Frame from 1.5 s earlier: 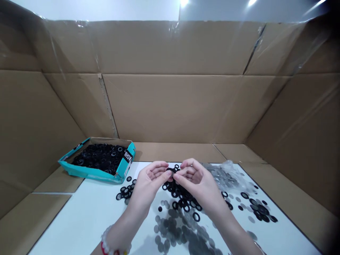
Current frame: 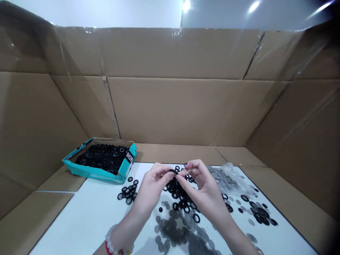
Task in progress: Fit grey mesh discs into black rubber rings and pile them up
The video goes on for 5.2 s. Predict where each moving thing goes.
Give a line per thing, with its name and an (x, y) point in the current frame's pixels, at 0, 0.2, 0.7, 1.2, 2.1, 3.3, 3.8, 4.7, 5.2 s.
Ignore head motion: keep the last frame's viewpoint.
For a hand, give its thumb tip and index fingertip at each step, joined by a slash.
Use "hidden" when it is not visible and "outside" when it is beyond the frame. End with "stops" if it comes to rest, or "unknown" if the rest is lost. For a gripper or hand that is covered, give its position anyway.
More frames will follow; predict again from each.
black rubber ring with mesh: (173, 173) (175, 170) (173, 172) (173, 171) (176, 178) (174, 180) (159, 181) hidden hidden
black rubber ring: hidden hidden hidden hidden hidden hidden hidden (167, 181) (182, 183)
grey mesh disc: hidden hidden hidden hidden hidden hidden hidden (190, 229) (189, 192)
left hand: (175, 171)/(176, 173) (176, 170)/(177, 168) (175, 170)/(174, 172) (173, 170)/(174, 172) (179, 177)/(177, 189) (179, 181)/(174, 188) (162, 186)/(159, 189) (169, 182)/(170, 178) (182, 186)/(182, 181)
right hand: (179, 174)/(186, 170) (179, 173)/(183, 165) (179, 174)/(185, 170) (179, 174)/(184, 172) (180, 183)/(177, 168) (180, 184)/(174, 165) (176, 199)/(172, 175) (195, 229)/(190, 234) (191, 191)/(188, 186)

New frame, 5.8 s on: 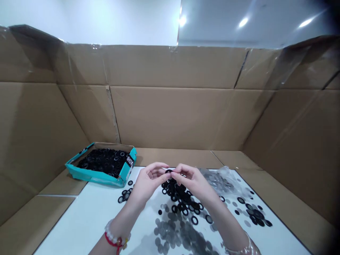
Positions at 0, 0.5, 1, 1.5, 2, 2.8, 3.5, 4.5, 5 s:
black rubber ring: (169, 172) (168, 171) (171, 169) (171, 168) (177, 187) (170, 181) (174, 178) (176, 177) (174, 179)
left hand: (173, 174)/(169, 169) (170, 169)/(163, 166) (170, 168)/(165, 167) (172, 169)/(166, 164) (178, 190)/(176, 177) (171, 182)/(168, 169) (176, 178)/(173, 168) (177, 176)/(175, 171) (176, 179)/(174, 167)
right hand: (171, 172)/(175, 178) (171, 171)/(176, 180) (174, 171)/(179, 181) (175, 174)/(179, 178) (184, 190)/(190, 197) (175, 185)/(179, 188) (177, 179)/(179, 183) (180, 179)/(183, 187) (177, 180)/(183, 187)

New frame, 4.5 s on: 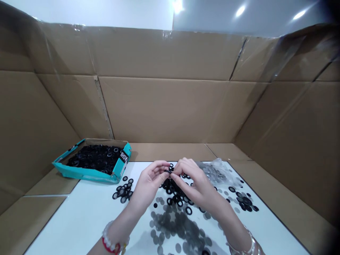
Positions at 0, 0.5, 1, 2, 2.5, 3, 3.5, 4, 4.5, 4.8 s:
black rubber ring: (169, 172) (167, 174) (168, 169) (166, 170) (168, 170) (167, 171) (166, 178) (125, 183) hidden hidden
black rubber ring: hidden hidden hidden hidden hidden hidden hidden hidden (158, 178) (167, 172)
grey mesh disc: hidden hidden hidden hidden hidden hidden hidden hidden (175, 206) (171, 177)
left hand: (171, 171)/(169, 165) (170, 174)/(168, 162) (169, 168)/(168, 164) (170, 170)/(170, 171) (169, 169)/(169, 172) (172, 172)/(169, 176) (171, 178)/(170, 184) (128, 185)/(129, 183) (158, 179)/(161, 180) (167, 174)/(166, 173)
right hand: (174, 174)/(177, 182) (171, 175)/(177, 181) (171, 172)/(174, 178) (173, 172)/(178, 179) (173, 171)/(177, 178) (172, 171)/(176, 179) (167, 182)/(165, 177) (181, 230)/(171, 222) (182, 210)/(174, 208) (174, 175)/(175, 167)

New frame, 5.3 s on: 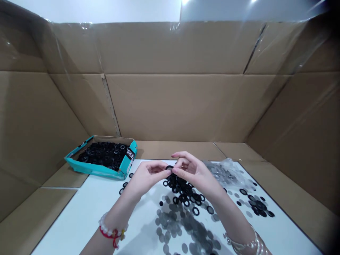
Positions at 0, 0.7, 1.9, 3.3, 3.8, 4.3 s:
left hand: (174, 172)/(173, 174) (176, 174)/(172, 176) (173, 169)/(171, 171) (173, 171)/(172, 167) (172, 171)/(170, 173) (169, 172)/(171, 172)
right hand: (173, 168)/(172, 158) (175, 169)/(179, 163) (173, 168)/(179, 164) (174, 170)/(177, 162) (176, 174)/(177, 166) (175, 173)/(178, 163)

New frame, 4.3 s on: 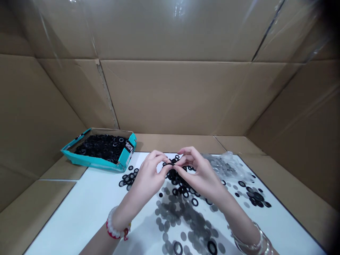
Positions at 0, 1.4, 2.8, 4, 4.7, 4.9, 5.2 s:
black rubber ring: (171, 164) (174, 161) (130, 174) hidden hidden hidden hidden
black rubber ring: hidden hidden hidden (174, 165) (169, 159) (170, 158) (172, 162)
grey mesh disc: hidden hidden hidden (176, 168) (170, 160) (171, 159) (173, 164)
left hand: (169, 164)/(171, 165) (176, 163)/(175, 164) (133, 174)/(135, 172) (175, 172)/(174, 164) (172, 160)/(169, 154) (171, 158)/(167, 153) (174, 165)/(172, 158)
right hand: (176, 165)/(179, 156) (178, 161)/(182, 153) (187, 228)/(175, 218) (178, 167)/(178, 164) (172, 156)/(177, 166) (173, 156)/(176, 165) (174, 161)/(179, 170)

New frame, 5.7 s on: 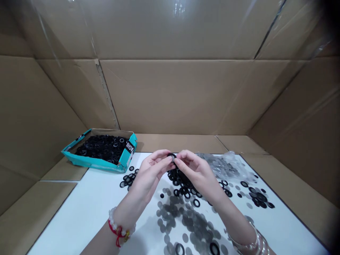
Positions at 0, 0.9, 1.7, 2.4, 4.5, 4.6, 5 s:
black rubber ring: (172, 157) (173, 161) (169, 162) (170, 161) (134, 175) hidden hidden
left hand: (172, 157)/(168, 152) (177, 163)/(176, 160) (170, 163)/(171, 165) (170, 161)/(169, 162) (140, 175)/(139, 177) unknown
right hand: (174, 160)/(175, 164) (177, 163)/(177, 168) (175, 165)/(181, 174) (174, 163)/(178, 171) (186, 203)/(181, 194) (188, 217)/(179, 208) (188, 217)/(177, 213)

